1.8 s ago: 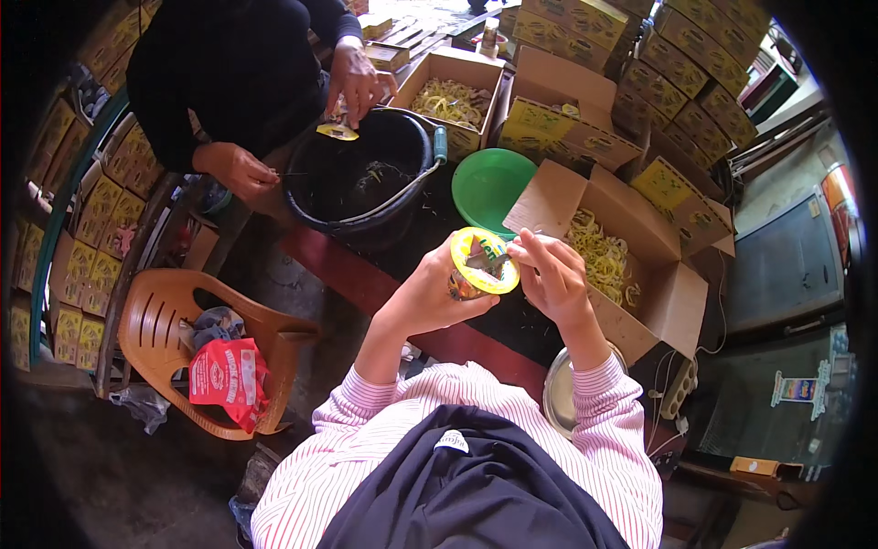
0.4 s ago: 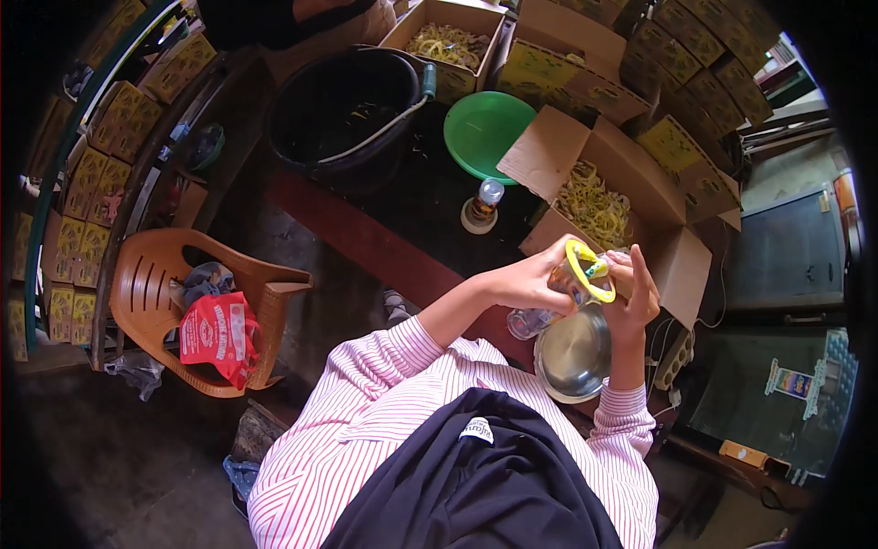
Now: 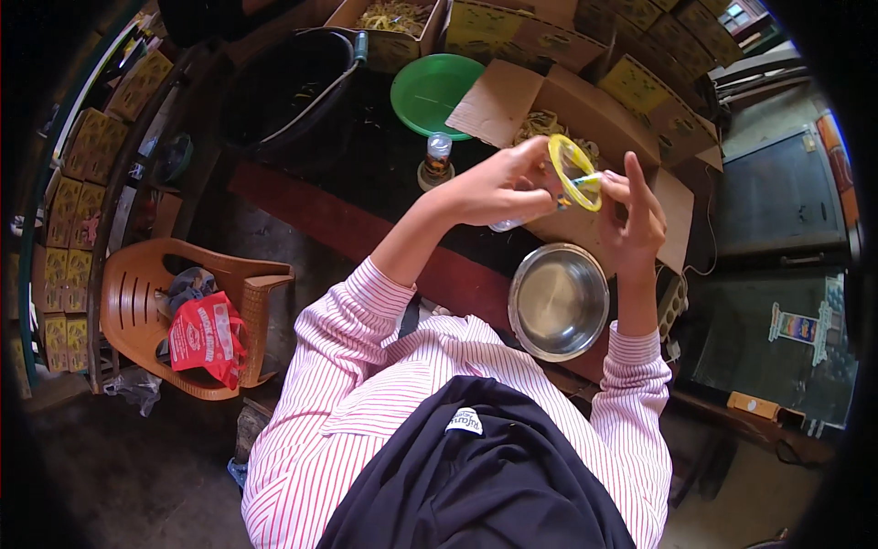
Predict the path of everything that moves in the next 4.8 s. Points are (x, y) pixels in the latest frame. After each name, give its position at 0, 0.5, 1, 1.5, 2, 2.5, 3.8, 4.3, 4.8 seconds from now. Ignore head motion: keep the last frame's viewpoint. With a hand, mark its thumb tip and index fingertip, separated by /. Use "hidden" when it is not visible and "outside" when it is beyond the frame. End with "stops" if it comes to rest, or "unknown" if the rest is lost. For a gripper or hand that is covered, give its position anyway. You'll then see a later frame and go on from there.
clear plastic cup with yellow rim: (556, 181) (515, 177) (448, 166) (414, 177) (408, 194) (416, 177) (486, 139) (437, 183) (432, 176)
small flat metal blade: (579, 181) (534, 172) (464, 153) (443, 152) (460, 158) (470, 143) hidden (484, 153) (483, 150)
left hand: (551, 203)/(563, 166) (535, 211)/(528, 152) (456, 206)/(468, 152) (420, 211)/(453, 174) (385, 203)/(458, 220) (397, 137)/(455, 195) (501, 172)/(535, 122) (423, 190)/(475, 206) (411, 144)/(480, 199)
right hand: (605, 186)/(622, 152) (571, 177)/(589, 141) (499, 152)/(507, 106) (475, 154)/(477, 108) (478, 169)/(489, 121) (476, 155)/(496, 104) (549, 123)/(554, 75) (492, 174)/(491, 140) (489, 167)/(496, 147)

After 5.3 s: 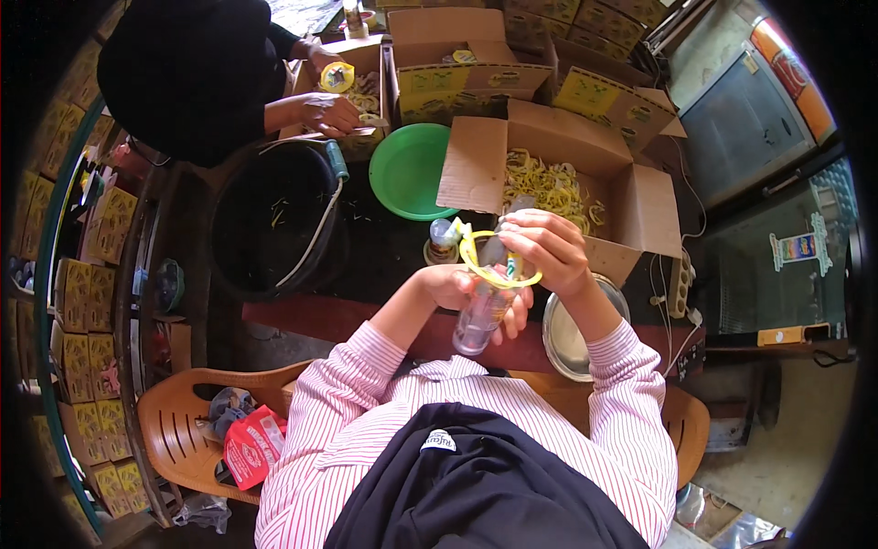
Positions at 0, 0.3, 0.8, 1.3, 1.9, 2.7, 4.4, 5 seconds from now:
clear plastic cup with yellow rim: (488, 295) (484, 267) (480, 274) (496, 287) (494, 273) (499, 278) (379, 253) (291, 221)
small flat metal blade: (499, 244) (500, 233) (498, 250) (521, 257) (529, 237) (527, 227) hidden hidden
left hand: (467, 290)/(528, 296) (479, 270)/(484, 223) (497, 299)/(487, 246) (510, 308)/(512, 256) (505, 288)/(521, 250) (480, 275)/(535, 283) (363, 245)/(367, 207) (275, 230)/(295, 203)
right hand: (510, 255)/(508, 235) (515, 243)/(513, 226) (511, 257)/(509, 243) (529, 264)/(529, 253) (534, 252)/(533, 239) (533, 233)/(537, 223) (562, 291)/(585, 289) (308, 247)/(299, 188)

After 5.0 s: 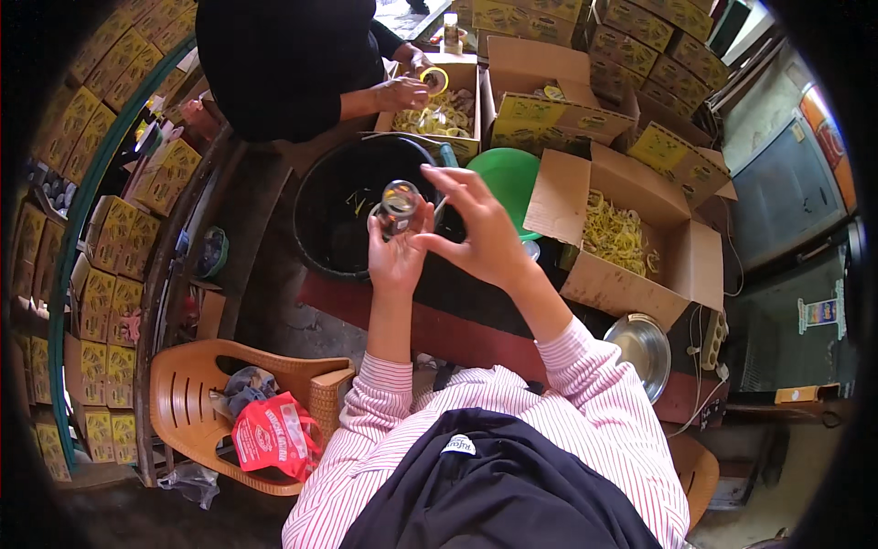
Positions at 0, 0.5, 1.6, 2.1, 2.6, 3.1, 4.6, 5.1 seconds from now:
clear plastic cup with yellow rim: (398, 209) (395, 207) (524, 270) stops
plastic cup with yellow lemon lid: hidden hidden hidden hidden hidden (565, 122) (558, 182) (372, 226)
left hand: (371, 214)/(402, 193) (292, 253)/(345, 228) (380, 222)/(361, 210) (371, 236)/(351, 223) (358, 256)/(342, 253) (358, 263)/(345, 254) (478, 255)/(480, 218) (355, 212)/(352, 186)
right hand: (428, 235)/(436, 176) (408, 228)/(406, 199) (516, 271)/(524, 254) (566, 130)/(571, 122) (547, 90)/(549, 92) (561, 124)/(566, 114) (557, 248)/(604, 229) (628, 316)/(646, 310)

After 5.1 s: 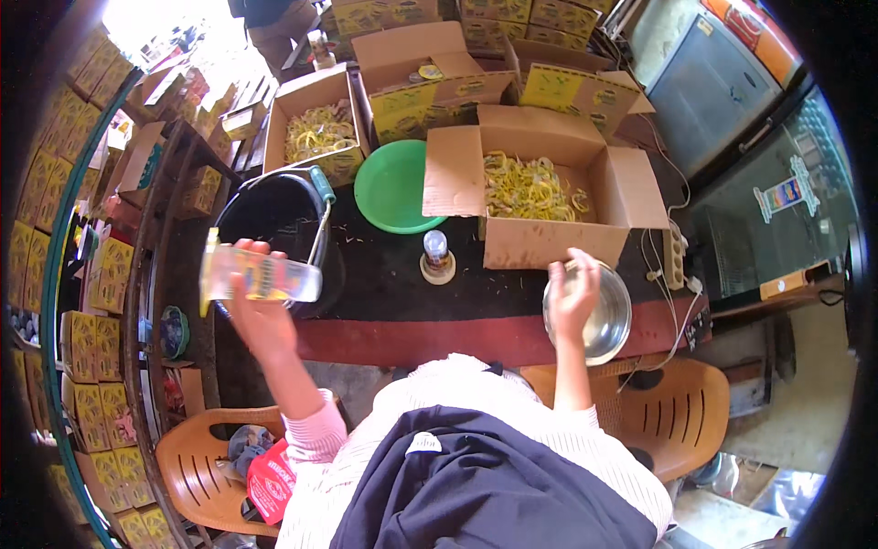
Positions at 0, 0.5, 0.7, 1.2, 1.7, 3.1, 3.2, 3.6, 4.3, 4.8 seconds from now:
small flat metal blade: hidden hidden hidden (571, 238) (518, 181) (245, 248) (245, 250) (251, 244) (275, 223) (257, 230)
plastic cup with yellow lemon lid: (258, 274) (255, 258) (265, 253) (262, 256) (268, 250) (265, 254) (264, 255) (267, 251) (263, 253) (270, 251)
left hand: (236, 270)/(233, 245) (263, 246)/(248, 240) (270, 247)/(252, 241) (268, 246)/(255, 240) (285, 246)/(261, 235) (287, 259)/(255, 236) (286, 258)/(254, 236) (289, 255)/(255, 234) (287, 251)/(247, 239) (293, 254)/(249, 242)
right hand: (555, 269)/(572, 256) (559, 285)/(575, 283) (567, 283)/(580, 279) (570, 235)/(576, 234) (508, 196)/(520, 185) (273, 247)/(248, 248) (273, 248)/(246, 248) (278, 244)/(254, 245) (303, 215)/(281, 217) (273, 237)/(260, 224)

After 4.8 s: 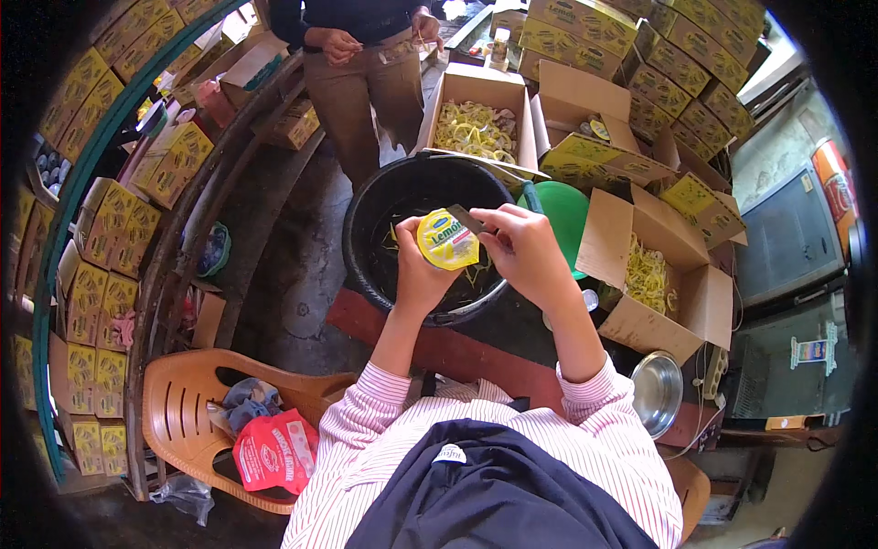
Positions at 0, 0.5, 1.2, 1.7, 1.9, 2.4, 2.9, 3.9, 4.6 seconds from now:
small flat metal blade: (468, 220) (456, 228) (449, 228) (451, 236) (451, 236) (490, 261) (571, 312) (594, 330) (593, 331)
plastic cup with yellow lemon lid: (447, 242) (448, 243) (446, 242) (445, 240) (447, 240) (434, 240) (416, 257) (404, 260) (402, 237)
left hand: (472, 257)/(426, 220) (473, 255)/(427, 221) (470, 252)/(427, 220) (469, 251)/(425, 220) (470, 252)/(426, 220) (455, 248)/(418, 219) (444, 260)/(436, 225) (427, 262)/(434, 231) (436, 258)/(436, 250)
right hand: (486, 238)/(475, 215) (474, 239)/(461, 227) (471, 243)/(458, 230) (478, 251)/(461, 238) (477, 252)/(459, 238) (511, 278)/(500, 252) (582, 329)/(585, 303) (600, 345)/(604, 324) (600, 348)/(603, 326)

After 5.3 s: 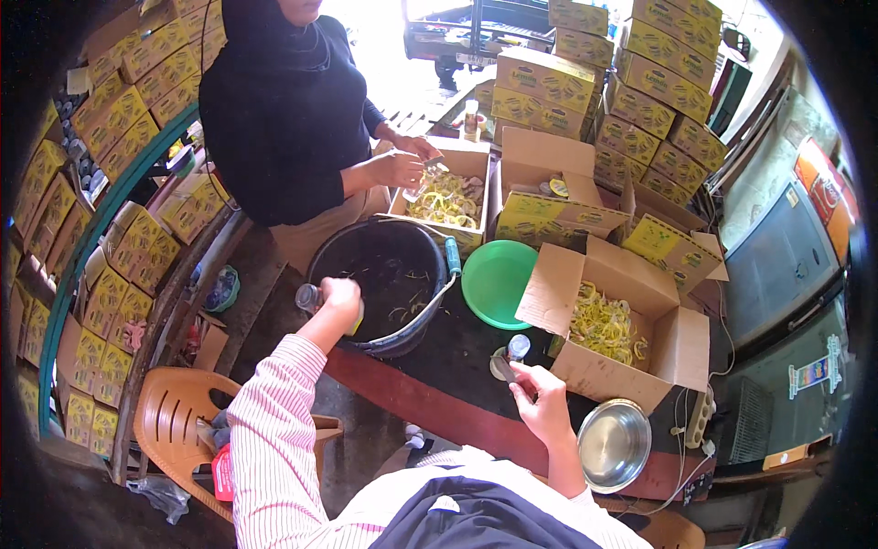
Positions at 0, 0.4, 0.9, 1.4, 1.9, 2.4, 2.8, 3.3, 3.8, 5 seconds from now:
small flat metal blade: (506, 371) (511, 369) (516, 358) (537, 363) (535, 316) (532, 300) (528, 298) (532, 304) (533, 300) (540, 286)
plastic cup with yellow lemon lid: (329, 305) (352, 288) (374, 262) (403, 262) (473, 288) (480, 292) (485, 304) (488, 296) (495, 299) (506, 308)
left hand: (344, 311)/(345, 300) (372, 296)/(360, 265) (379, 253)/(356, 244) (430, 275)/(386, 248) (495, 310)/(451, 265) (493, 318)/(465, 271) (505, 329)/(480, 287) (505, 322)/(496, 294) (520, 322)/(507, 300) (518, 339)/(484, 287)
right hand: (515, 388)/(515, 366) (520, 386)/(519, 364) (523, 380)/(528, 354) (538, 385)/(552, 355) (535, 339)/(547, 314) (529, 320)/(541, 301) (527, 321)/(536, 304) (527, 320)/(538, 311) (525, 315)/(534, 313) (541, 309)/(546, 294)

